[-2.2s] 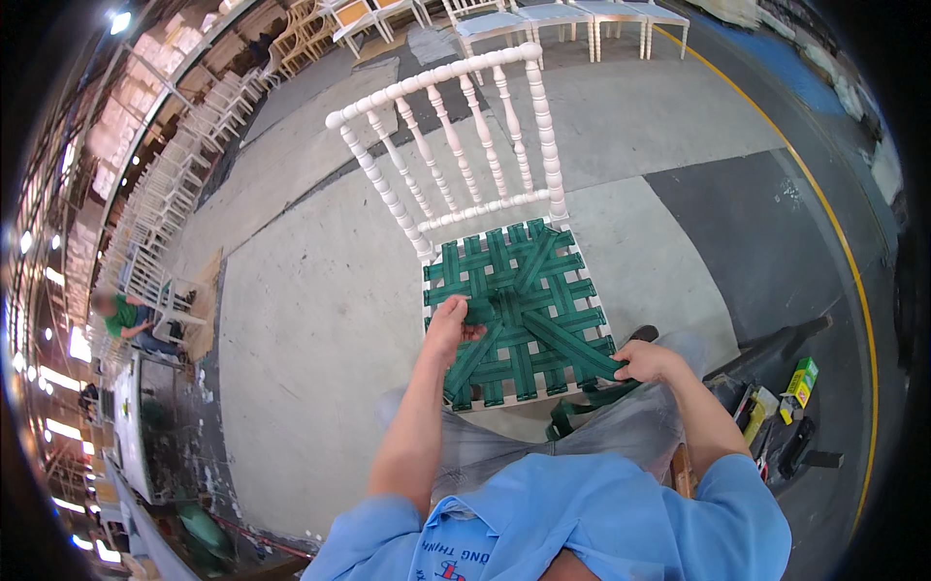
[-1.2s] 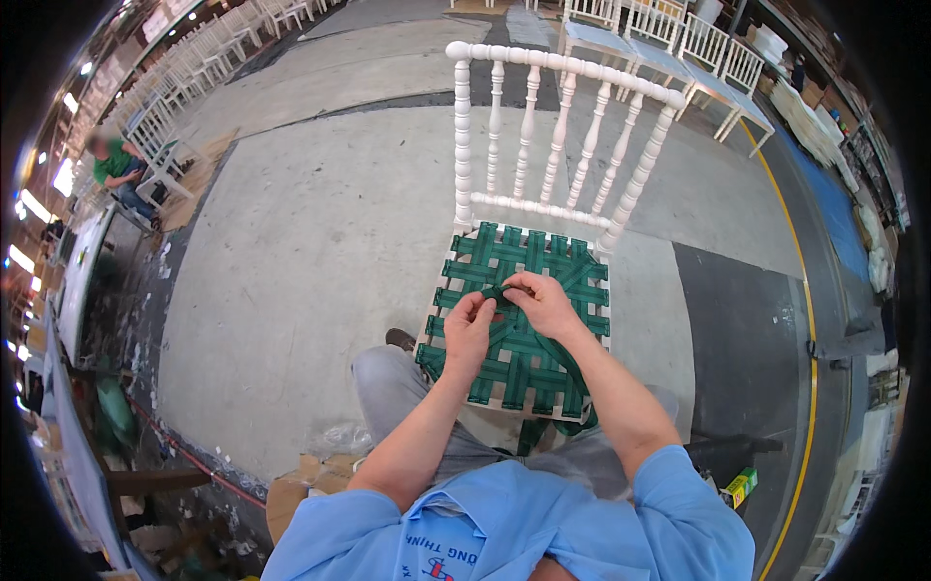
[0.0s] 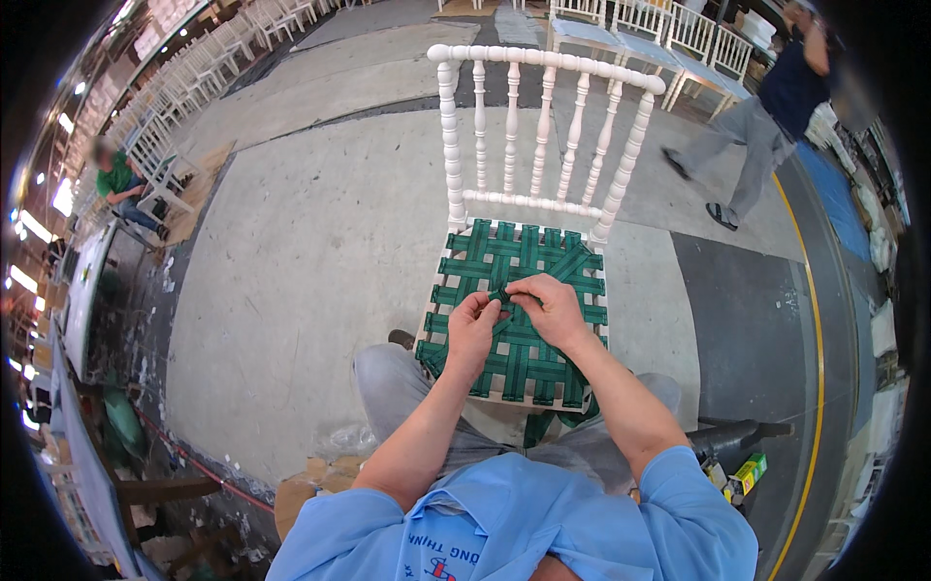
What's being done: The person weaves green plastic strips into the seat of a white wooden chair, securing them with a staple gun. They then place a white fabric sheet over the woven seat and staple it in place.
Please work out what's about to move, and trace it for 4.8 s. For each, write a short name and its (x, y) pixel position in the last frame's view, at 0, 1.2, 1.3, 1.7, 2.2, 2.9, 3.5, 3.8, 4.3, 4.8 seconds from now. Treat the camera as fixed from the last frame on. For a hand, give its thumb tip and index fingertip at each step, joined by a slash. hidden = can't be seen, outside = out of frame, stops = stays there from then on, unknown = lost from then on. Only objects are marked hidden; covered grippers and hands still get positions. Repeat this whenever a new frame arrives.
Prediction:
long green webbing strap: (502, 299) (502, 295) (501, 294) (513, 293) (498, 274) (500, 269) (546, 341) (552, 338) (555, 330) (550, 321)
yellow pneumatic staple gun: (714, 474) (714, 474) (714, 474) (714, 474) (714, 474) (714, 474) (714, 474) (710, 475) (674, 286) (495, 221)
left hand: (497, 300)/(500, 295) (498, 303)/(493, 294) (499, 301)/(494, 294) (503, 297)/(508, 296) (471, 256)/(467, 242) (480, 252)/(477, 248) (484, 250)/(475, 244) (478, 248)/(473, 237) (484, 255)/(477, 245) (488, 255)/(481, 244)
right hand: (515, 298)/(512, 287) (516, 297)/(514, 289) (516, 294)/(515, 288) (492, 265)/(495, 264) (473, 236)/(474, 236) (476, 230)/(478, 228) (732, 484)/(731, 492) (695, 480)/(701, 482) (682, 307)/(687, 295) (478, 220)/(489, 223)

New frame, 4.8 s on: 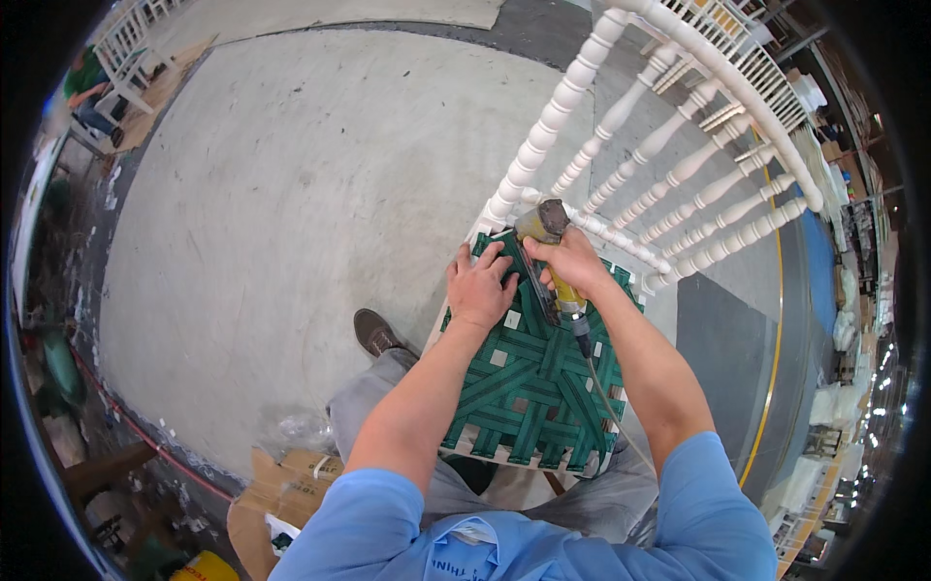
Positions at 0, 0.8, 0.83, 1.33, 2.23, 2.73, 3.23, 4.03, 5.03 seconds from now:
white wooden chair with green woven seat: (599, 254) (599, 254) (599, 254) (599, 254) (598, 276) (587, 249) (588, 245) (588, 223) (588, 223)
long green webbing strap: (579, 399) (573, 398) (574, 398) (576, 400) (594, 403) (594, 403) (594, 403) (533, 426) (542, 403)
yellow pneumatic staple gun: (553, 259) (537, 254) (537, 254) (546, 257) (724, 517) (664, 543) stops
left hand: (514, 277)/(507, 258) (509, 277)/(506, 268) (509, 276)/(506, 268) (510, 277)/(505, 271) (558, 414)/(541, 423) (498, 389)/(495, 398) (510, 358)/(478, 338) (524, 443)/(513, 431) (548, 362)/(556, 331)
right hand: (524, 241)/(532, 243) (511, 242)/(521, 250) (509, 243)/(519, 250) (517, 244)/(528, 250) (736, 495)/(733, 488) (685, 527)/(667, 526) (687, 512)/(690, 514) (525, 331)/(515, 347) (551, 340)/(538, 355)

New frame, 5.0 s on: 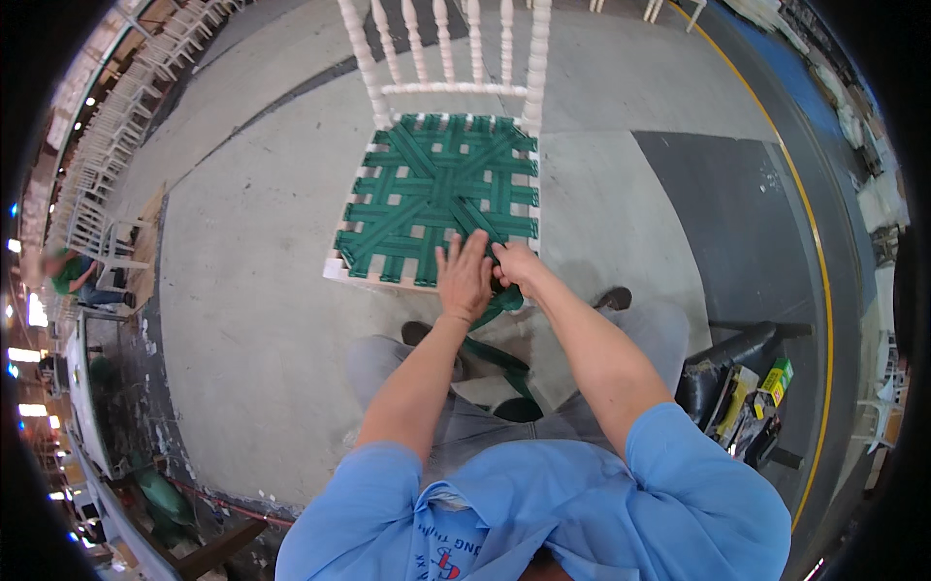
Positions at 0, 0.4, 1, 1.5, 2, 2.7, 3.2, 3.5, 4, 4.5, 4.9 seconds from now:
long green webbing strap: (502, 295) (522, 289) (526, 302) (515, 293) (539, 329) (524, 299) (528, 291) (526, 292) (537, 314) (501, 316) (490, 285)
yellow pneumatic staple gun: (738, 397) (738, 397) (738, 397) (738, 397) (738, 397) (746, 395) (571, 283) (554, 280) (547, 294) (597, 286) (555, 283)
left hand: (488, 257)/(479, 229) (492, 256)/(492, 236) (483, 255)/(482, 240) (531, 320)/(518, 325) (535, 312)/(517, 329) (536, 311)/(515, 322) (545, 310)/(530, 308) (545, 309)/(531, 302) (549, 316)/(534, 314) (514, 274)/(524, 283) (497, 237)/(506, 244)
right hand: (491, 242)/(488, 260) (539, 318)/(538, 339) (542, 328)/(545, 346) (525, 320)/(521, 323) (549, 324)/(550, 313) (737, 389)/(746, 377) (544, 277)/(554, 276) (526, 276)/(540, 274) (521, 293)/(538, 292) (576, 272)/(585, 278) (526, 274)/(539, 276)

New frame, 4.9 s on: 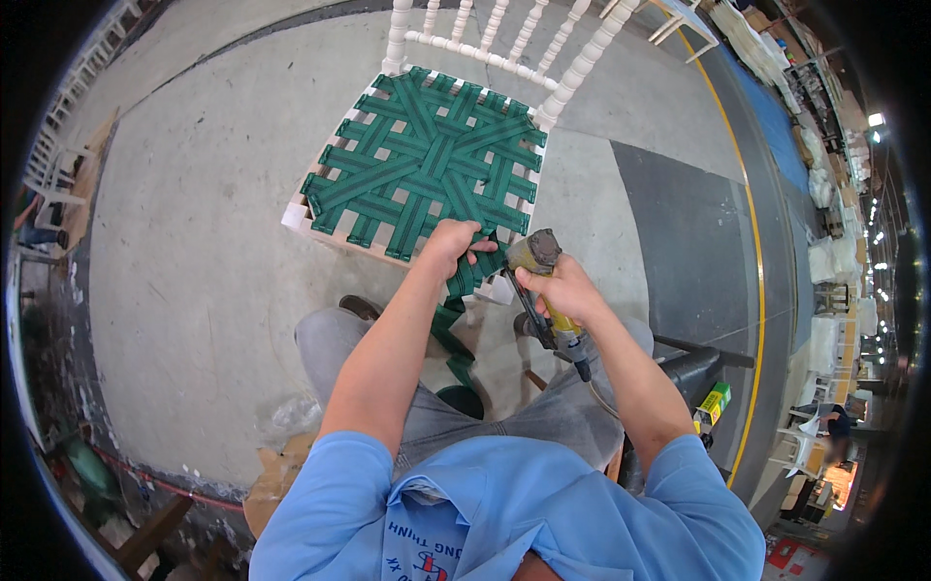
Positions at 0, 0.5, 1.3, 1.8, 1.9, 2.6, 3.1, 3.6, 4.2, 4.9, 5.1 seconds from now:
white wooden chair with green woven seat: (461, 100) (461, 100) (461, 100) (461, 100) (461, 100) (461, 100) (461, 100) (461, 100) (460, 107) (442, 130) (474, 136)
long green webbing strap: (468, 276) (464, 282) (450, 324) (470, 317) (473, 318) (458, 301) (460, 301) (455, 316) (466, 365) stops
yellow pneumatic staple gun: (544, 288) (531, 289) (699, 425) (688, 424) stops
red and white handled scissors: (658, 471) (658, 471) (658, 471) (663, 471) (653, 465) (626, 321) (533, 268) (564, 272) (695, 475) (677, 471) hidden
left hand: (479, 223)/(485, 231) (478, 224)/(488, 232) (484, 276)/(473, 267) (488, 261)/(482, 259) (481, 256)/(484, 255) (468, 235)/(473, 249) (474, 242)/(479, 254) (471, 275)/(479, 288) (386, 231)/(385, 255) (402, 274)/(411, 271) (454, 293)/(469, 292)
right hand: (514, 273)/(522, 275) (503, 278)/(515, 287) (707, 396)/(693, 401) (662, 462)/(672, 460) (642, 470)/(660, 466) (607, 335)/(618, 302) (532, 278)/(519, 255) (551, 284)/(544, 262) (682, 466)/(697, 471) (623, 298)/(633, 278) (569, 261)/(577, 256)

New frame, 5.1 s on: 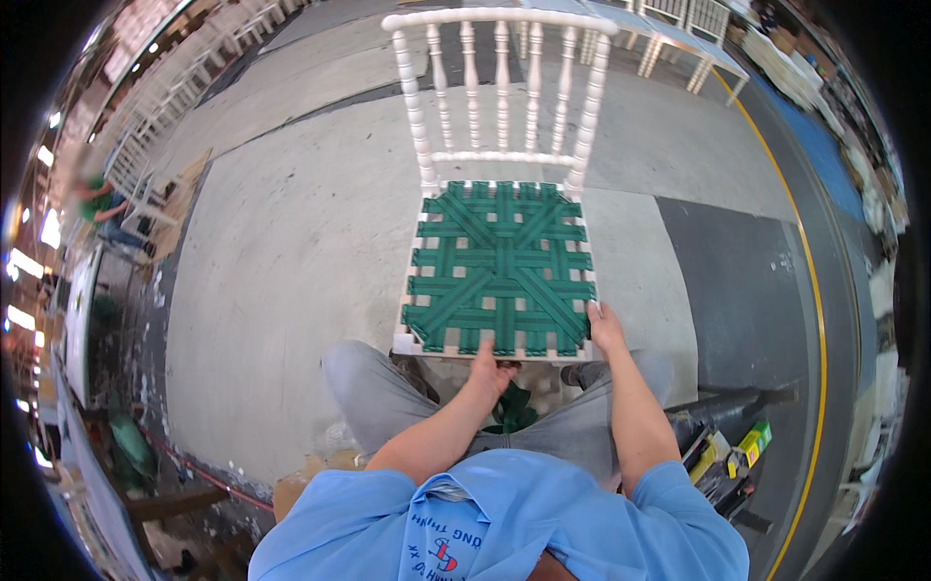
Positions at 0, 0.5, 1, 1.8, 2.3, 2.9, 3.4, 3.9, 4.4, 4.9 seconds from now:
white wooden chair with green woven seat: (503, 200) (484, 189) stops
white fabric sheet: hidden (330, 510) (330, 510) (347, 510) (331, 525) (326, 414) (390, 396) (435, 197) (517, 293) (495, 320)
left hand: (489, 333)/(504, 333) (511, 360)/(519, 367) (290, 513)/(295, 513) (360, 522)/(366, 524) (302, 538)/(309, 536) (412, 447)/(400, 443) (392, 346)/(401, 320) (321, 128)/(306, 111) (407, 369)/(405, 361) (461, 368)/(444, 351)
right hand: (589, 302)/(601, 299) (509, 301)/(515, 266) (495, 301)/(495, 270) (504, 298)/(496, 265) (503, 306)/(495, 273) (366, 374)/(355, 355) (433, 347)/(428, 335) (591, 164)/(598, 144) (597, 324)/(601, 316) (573, 375)/(574, 358)

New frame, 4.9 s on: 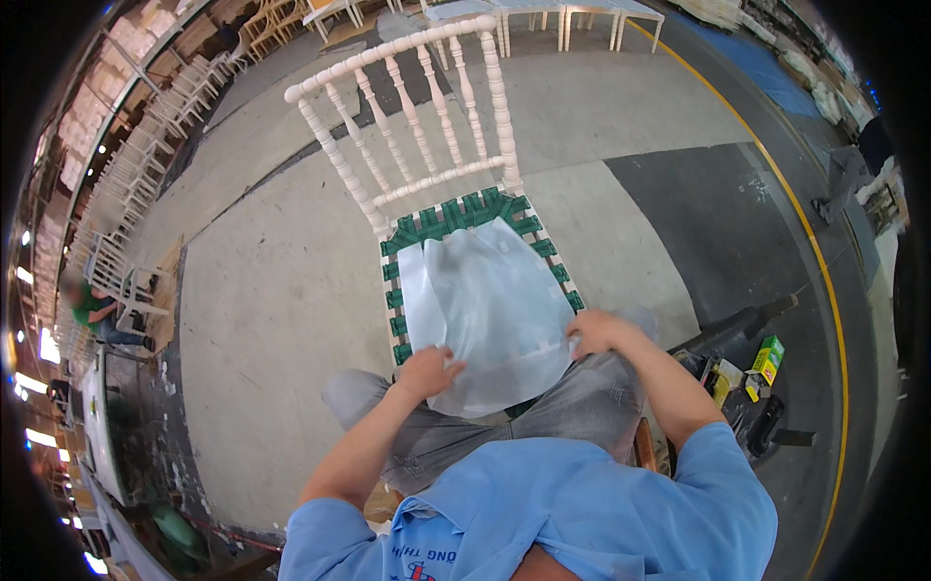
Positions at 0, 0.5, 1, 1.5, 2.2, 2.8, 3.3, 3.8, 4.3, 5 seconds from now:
yellow pneumatic staple gun: (723, 382) (723, 382) (723, 382) (723, 382) (723, 382) (723, 382) (723, 382) (723, 382) (723, 398) (690, 262)
white fabric sheet: (487, 317) (489, 305) (479, 293) (475, 287) (487, 291) (476, 283) stops
left hand: (466, 368)/(448, 356) (411, 317)/(407, 312) (379, 310)/(374, 300) (380, 298)/(363, 286) (427, 313)/(406, 286) (513, 333)/(512, 300) (510, 311)/(510, 280) (571, 314)/(573, 287) (577, 309)/(574, 280) (580, 308)/(573, 277)
right hand: (574, 352)/(572, 337) (552, 259)/(562, 258) (546, 223)/(556, 220) (572, 302)/(588, 296) (578, 307)/(587, 298) (568, 298)/(572, 299) (558, 279)/(559, 282) (618, 270)/(618, 266) (722, 399)/(726, 405) (688, 272)/(691, 263)

